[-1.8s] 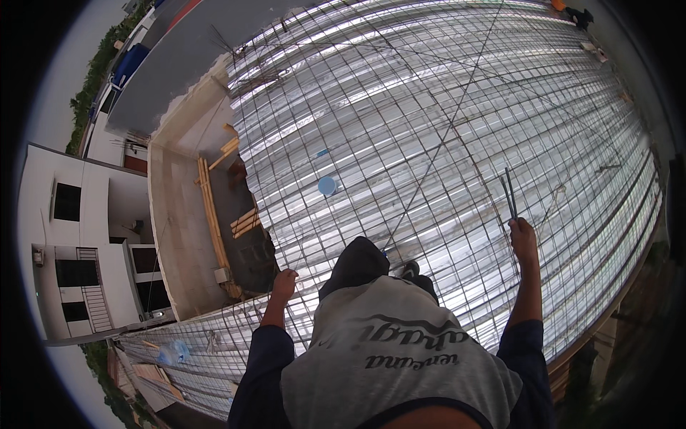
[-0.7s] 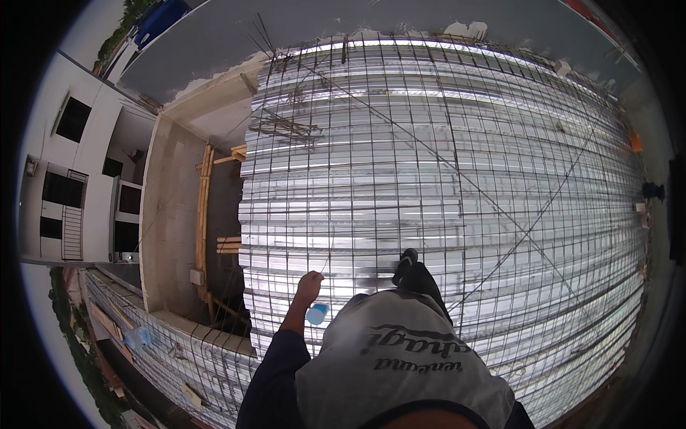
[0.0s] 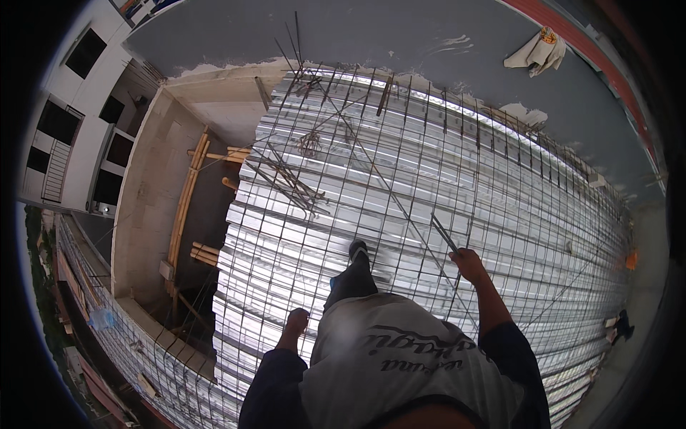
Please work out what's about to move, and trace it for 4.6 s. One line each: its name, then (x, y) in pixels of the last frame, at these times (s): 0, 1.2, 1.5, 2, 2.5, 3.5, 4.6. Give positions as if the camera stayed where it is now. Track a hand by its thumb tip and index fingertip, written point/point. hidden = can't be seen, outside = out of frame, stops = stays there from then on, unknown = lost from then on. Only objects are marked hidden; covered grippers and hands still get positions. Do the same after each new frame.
bunch of short bent rebar pieces: (445, 236) (440, 104) (437, 85) (400, 50) (369, 39) (348, 31) (337, 31)
left hand: (306, 317)/(306, 316) (397, 131)/(391, 139) (380, 98)/(379, 107) (354, 97)/(352, 106) (337, 71)/(338, 81) (297, 36)/(298, 46) (263, 71)/(266, 75)
right hand: (449, 259)/(455, 263) (463, 122)/(463, 125) (450, 88)/(451, 93) (416, 49)/(419, 54) (387, 31)/(388, 35) (366, 21)/(368, 25) (341, 28)/(345, 30)

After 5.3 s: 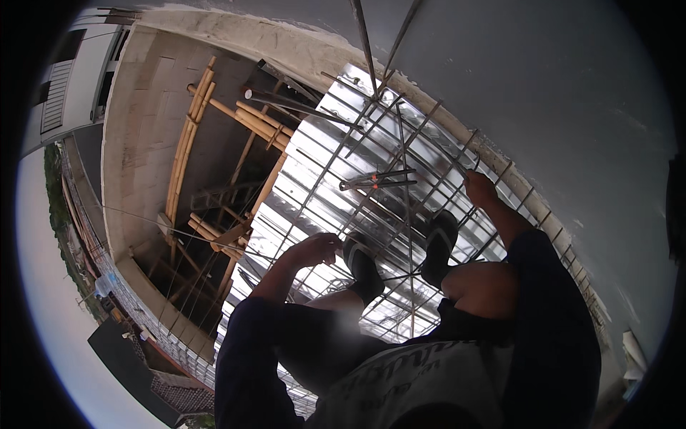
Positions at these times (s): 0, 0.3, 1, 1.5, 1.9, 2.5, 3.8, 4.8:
bunch of short bent rebar pieces: (458, 168) (450, 156) (453, 156) (455, 162) hidden hidden (466, 170) (466, 170)
thin tie wire: hidden hidden hidden hidden (429, 176) (413, 161) (446, 119) (445, 111)
left hand: (334, 248)/(340, 251) (354, 218)/(355, 215) (377, 203)/(378, 201) (381, 197)/(382, 196) (423, 195)/(420, 192) (402, 152)/(406, 152) (336, 112)/(299, 104) (308, 98)/(305, 92)
right hand: (464, 183)/(466, 179) (460, 176)/(465, 173) (461, 180)/(466, 176) (461, 176)/(467, 174) (447, 138)/(436, 139) (431, 160)/(424, 164) (455, 121)/(449, 124) (462, 110)/(452, 112)

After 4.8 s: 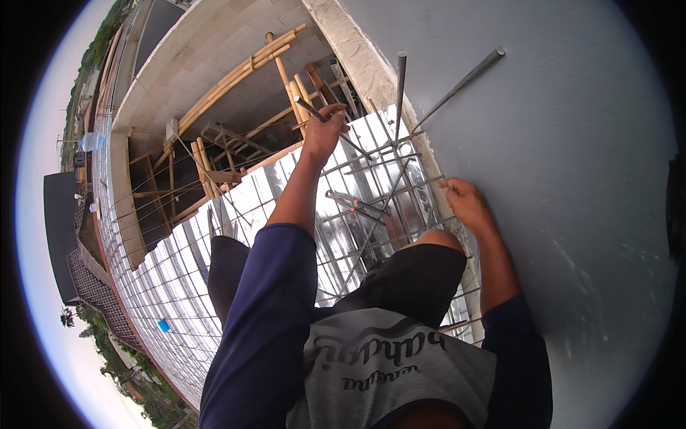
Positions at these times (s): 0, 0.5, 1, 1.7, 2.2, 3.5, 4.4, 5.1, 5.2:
thin tie wire: (435, 183) (423, 182) (407, 186) (412, 181) (414, 179) (417, 159) (412, 134) (410, 139) (410, 139)
left hand: (342, 115)/(343, 109) (373, 181)/(373, 174) (395, 187)/(394, 186) (400, 181)/(402, 185) (402, 179)/(403, 184) (413, 150)/(413, 154) (396, 111)/(403, 114) (397, 135)/(400, 134) (397, 136)/(399, 135)
right hand: (448, 189)/(441, 187) (439, 192)/(433, 188) (418, 190)/(416, 190) (425, 175)/(426, 175) (425, 171)/(427, 178) (424, 158)/(417, 156) (419, 141)/(424, 132) (418, 140)/(421, 139) (418, 141)/(420, 140)

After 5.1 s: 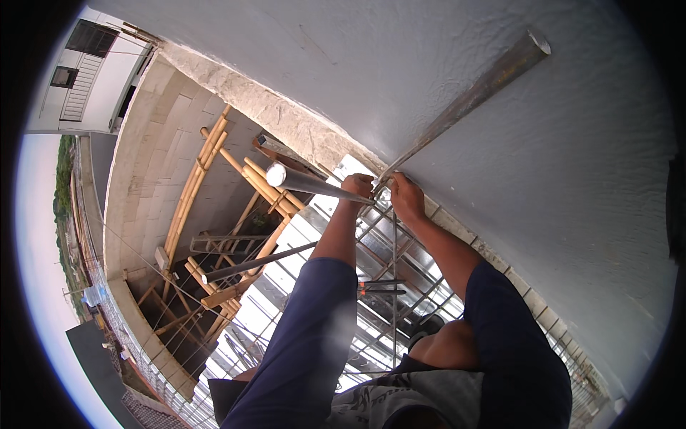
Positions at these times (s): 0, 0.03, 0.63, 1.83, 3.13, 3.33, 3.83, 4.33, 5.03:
left hand: (367, 184)/(369, 180) (366, 185)/(369, 182) (369, 195)/(375, 190) (371, 194)/(374, 189) (385, 181)/(378, 182) stops
right hand: (392, 181)/(394, 178) (392, 181)/(394, 179) (385, 188)/(385, 184) (398, 196)/(399, 196) (392, 201)/(391, 191) (388, 198)/(390, 188) (383, 189)/(385, 185) (382, 191)/(391, 183) (379, 191)/(385, 181)

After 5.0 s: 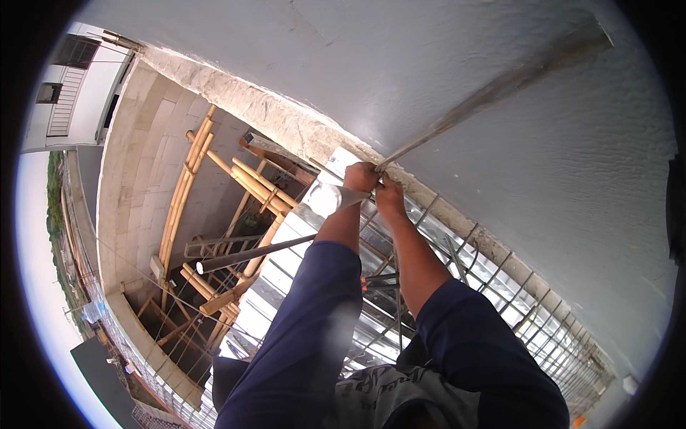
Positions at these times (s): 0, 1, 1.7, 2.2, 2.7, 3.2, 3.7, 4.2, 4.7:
thin tie wire: (381, 180) (376, 182) (374, 179) (379, 181) (380, 182) (376, 183) (376, 183) (374, 197) (377, 193)
left hand: (378, 174)/(376, 173) (371, 178)/(372, 170) (367, 177)/(365, 177) (372, 182)/(371, 182) (378, 183)/(375, 182) (372, 184)/(367, 181) (369, 182)/(371, 178) (363, 203)/(364, 205) (376, 209)/(374, 211)
right hand: (376, 183)/(381, 172) (378, 181)/(374, 182) (380, 179)/(378, 179) (387, 181)/(386, 177) (389, 192)/(386, 184) (385, 187)/(385, 187) (384, 183)/(385, 182) (383, 178)/(382, 182) (385, 180)/(387, 178)

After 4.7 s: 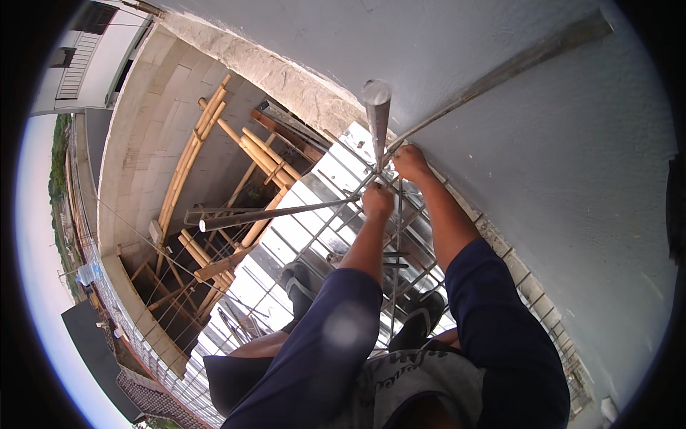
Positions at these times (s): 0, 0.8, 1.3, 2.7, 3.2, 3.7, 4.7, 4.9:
pincers with orange-banded handles: (391, 260) (391, 260) (391, 260) (357, 273) (401, 279) (453, 206) (442, 214) (441, 210)
thin tie wire: (386, 172) (391, 171) (396, 181) hidden hidden hidden hidden hidden
long steel rebar rod: (273, 213) (273, 213) (273, 213) (273, 213) (273, 213) (273, 213) (292, 217) (301, 226)
left hand: (383, 187)/(381, 189) (390, 182)/(394, 180) (399, 188)/(402, 180) (381, 227)/(384, 229) (387, 227)/(389, 231) (338, 208)/(299, 204) (326, 186)/(316, 182) (330, 204)/(320, 199)
right hand: (395, 160)/(397, 159) (396, 155)/(399, 156) (399, 164)/(399, 164) (376, 253)/(381, 245) (443, 273)/(445, 267) (463, 199)/(466, 200) (445, 210)/(446, 208) (439, 209)/(442, 206)

